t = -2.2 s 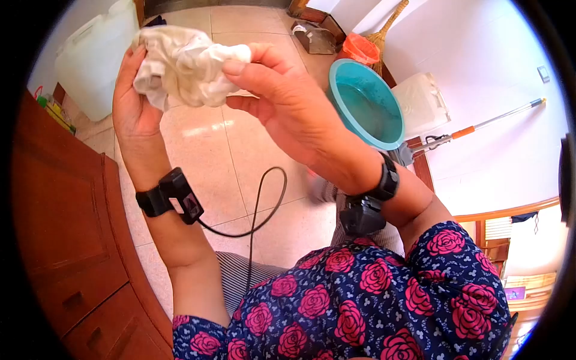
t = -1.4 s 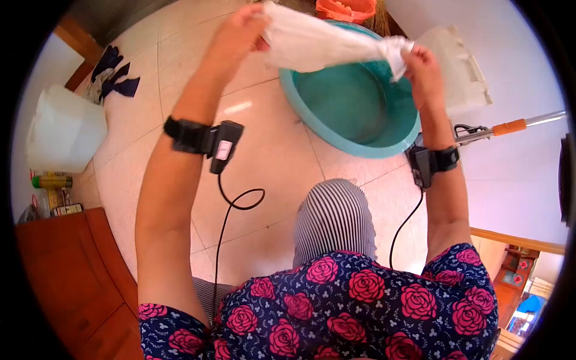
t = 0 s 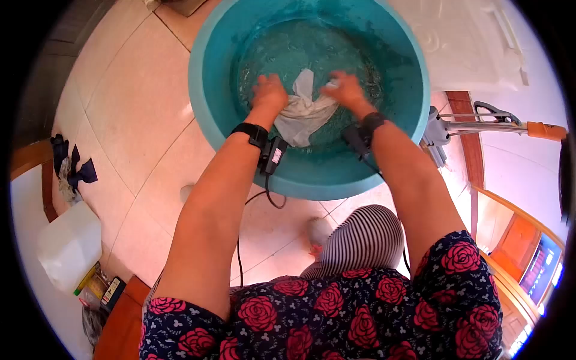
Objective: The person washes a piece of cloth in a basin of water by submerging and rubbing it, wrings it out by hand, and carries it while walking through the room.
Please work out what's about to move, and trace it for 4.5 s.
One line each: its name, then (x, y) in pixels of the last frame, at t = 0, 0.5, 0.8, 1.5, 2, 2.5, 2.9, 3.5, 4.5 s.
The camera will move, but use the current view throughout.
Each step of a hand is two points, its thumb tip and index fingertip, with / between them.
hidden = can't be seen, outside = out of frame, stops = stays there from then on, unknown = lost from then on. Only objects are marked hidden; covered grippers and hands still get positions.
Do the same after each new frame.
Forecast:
white cloth: (304, 110) (304, 97) (306, 95) (308, 91) (302, 89) (296, 110) (304, 99) (317, 83) (317, 88)
left hand: (282, 91)/(275, 88) (307, 79)/(313, 80) (309, 86)/(311, 87) (299, 84)/(296, 85) (281, 64)/(281, 64) (301, 70)/(302, 77) (299, 67)/(304, 71) (296, 48)/(295, 58) (292, 84)/(281, 78)
right hand: (327, 90)/(335, 79) (298, 75)/(304, 69) (308, 76)/(308, 73) (318, 94)/(318, 96) (337, 87)/(337, 86) (293, 74)/(299, 74) (295, 74)/(295, 59) (355, 82)/(353, 80) (336, 92)/(352, 84)

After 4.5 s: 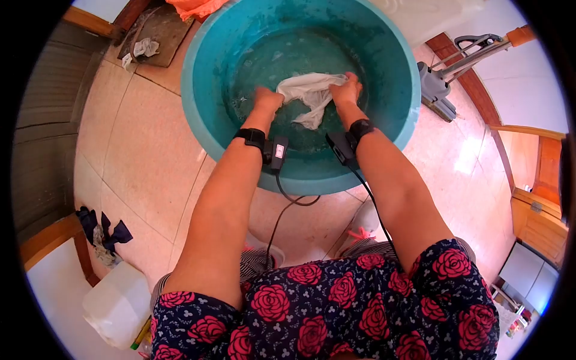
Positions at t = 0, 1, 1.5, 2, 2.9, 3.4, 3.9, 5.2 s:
white cloth: (311, 94) (297, 88) (300, 88) (292, 104) (292, 99) (289, 98) (291, 88) (293, 109)
left hand: (287, 98)/(276, 96) (285, 86)/(277, 89) (293, 73)/(299, 73) (290, 76)/(305, 85) (283, 100)/(281, 89) (282, 87)/(269, 87) (286, 74)/(294, 73) (275, 99)/(272, 98)
right hand: (330, 89)/(341, 76) (307, 106)/(306, 93) (313, 72)/(305, 79) (291, 89)/(300, 90) (310, 100)/(305, 90) (298, 92)/(294, 83) (295, 80)/(299, 75) (318, 105)/(315, 101)

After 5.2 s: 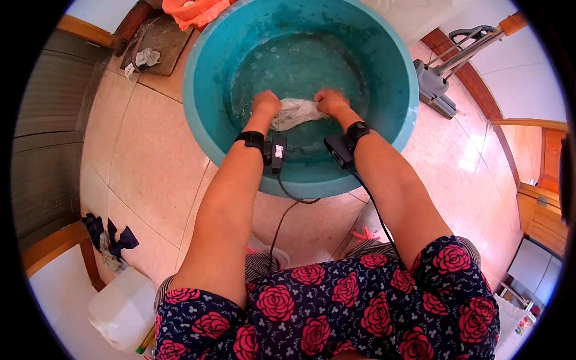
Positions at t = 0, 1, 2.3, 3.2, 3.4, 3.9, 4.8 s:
white cloth: (295, 112) (287, 100) (301, 89) (302, 110) (294, 82) (306, 88) (282, 92)
left hand: (277, 103)/(274, 102) (273, 87)/(274, 87) (258, 97)/(265, 91) (283, 80)/(279, 84) (280, 74)/(290, 78) (299, 79)/(299, 72) (259, 82)/(275, 77)
right hand: (319, 107)/(317, 103) (301, 112)/(297, 104) (354, 106)/(346, 103) (307, 102)/(302, 98) (312, 71)/(304, 63) (306, 76)/(296, 79) (287, 92)/(282, 80)

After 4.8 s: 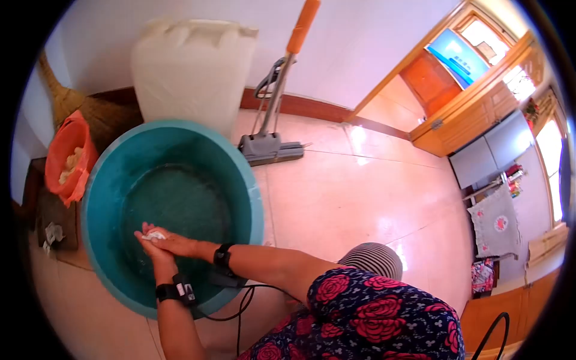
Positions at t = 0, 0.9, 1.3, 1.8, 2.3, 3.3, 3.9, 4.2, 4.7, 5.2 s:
white cloth: (154, 236) (174, 235) (179, 234) (176, 237) (172, 244) hidden (178, 235) (171, 242) (180, 239) (177, 245)
left hand: (136, 234)/(146, 222) (170, 239)/(168, 229) (173, 239)/(171, 231) (162, 239)/(160, 233) (158, 232)/(168, 231) (161, 220)/(172, 216) (173, 233)/(175, 237) (160, 230)/(168, 228) (169, 225)/(175, 228) (167, 237)/(170, 234)
right hand: (153, 238)/(147, 229) (178, 240)/(177, 235) (189, 218)/(190, 210) (190, 219)/(193, 213) (161, 231)/(165, 235) (164, 219)/(168, 224) (189, 225)/(188, 216) (161, 237)/(162, 234) (175, 213)/(179, 222) (176, 239)/(176, 236)

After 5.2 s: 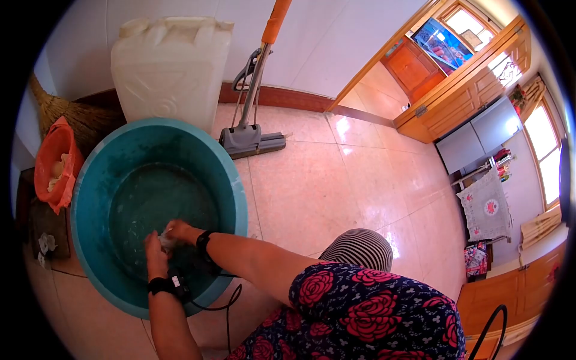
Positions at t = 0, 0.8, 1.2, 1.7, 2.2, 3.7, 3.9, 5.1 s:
white cloth: (166, 240) (161, 227) (163, 234) (162, 236) (151, 233) (155, 230) (161, 226) (167, 239)
left hand: (156, 233)/(158, 229) (146, 226)/(142, 224) (155, 234)/(156, 229) (149, 220)/(159, 219) (136, 231)/(140, 229) (145, 236)/(130, 233) (156, 239)/(147, 232) (140, 233)/(140, 231)
right hand: (164, 234)/(164, 231) (166, 206)/(168, 208) (167, 229)/(166, 224) (155, 220)/(160, 222) (157, 223)/(157, 219) (177, 225)/(174, 224) (178, 212)/(174, 212) (183, 251)/(179, 240)

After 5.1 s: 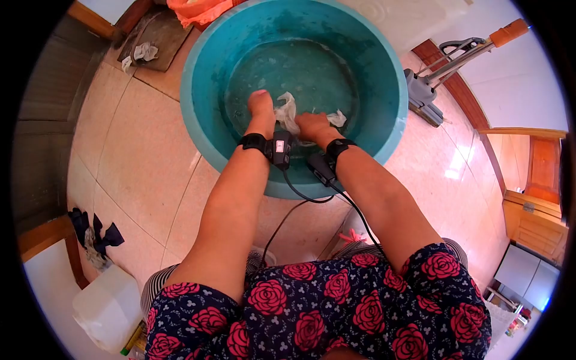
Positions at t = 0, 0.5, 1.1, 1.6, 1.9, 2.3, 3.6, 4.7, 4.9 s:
white cloth: (290, 115) (297, 93) (291, 103) (299, 94) (305, 102) (303, 108) (301, 113) (276, 93) (282, 99)
left hand: (266, 93)/(266, 91) (270, 89)/(274, 92) (277, 90)/(284, 96) (293, 77)/(297, 79) (300, 83)/(304, 91) (295, 86)/(296, 91) (299, 88)/(303, 94) (269, 76)/(280, 80) (282, 74)/(289, 78)
right hand: (297, 136)/(300, 125) (317, 81)/(311, 76) (294, 102)/(290, 96) (307, 81)/(292, 90) (305, 81)/(305, 88) (305, 83)/(307, 89) (300, 84)/(305, 93) (274, 90)/(273, 83) (284, 82)/(287, 76)

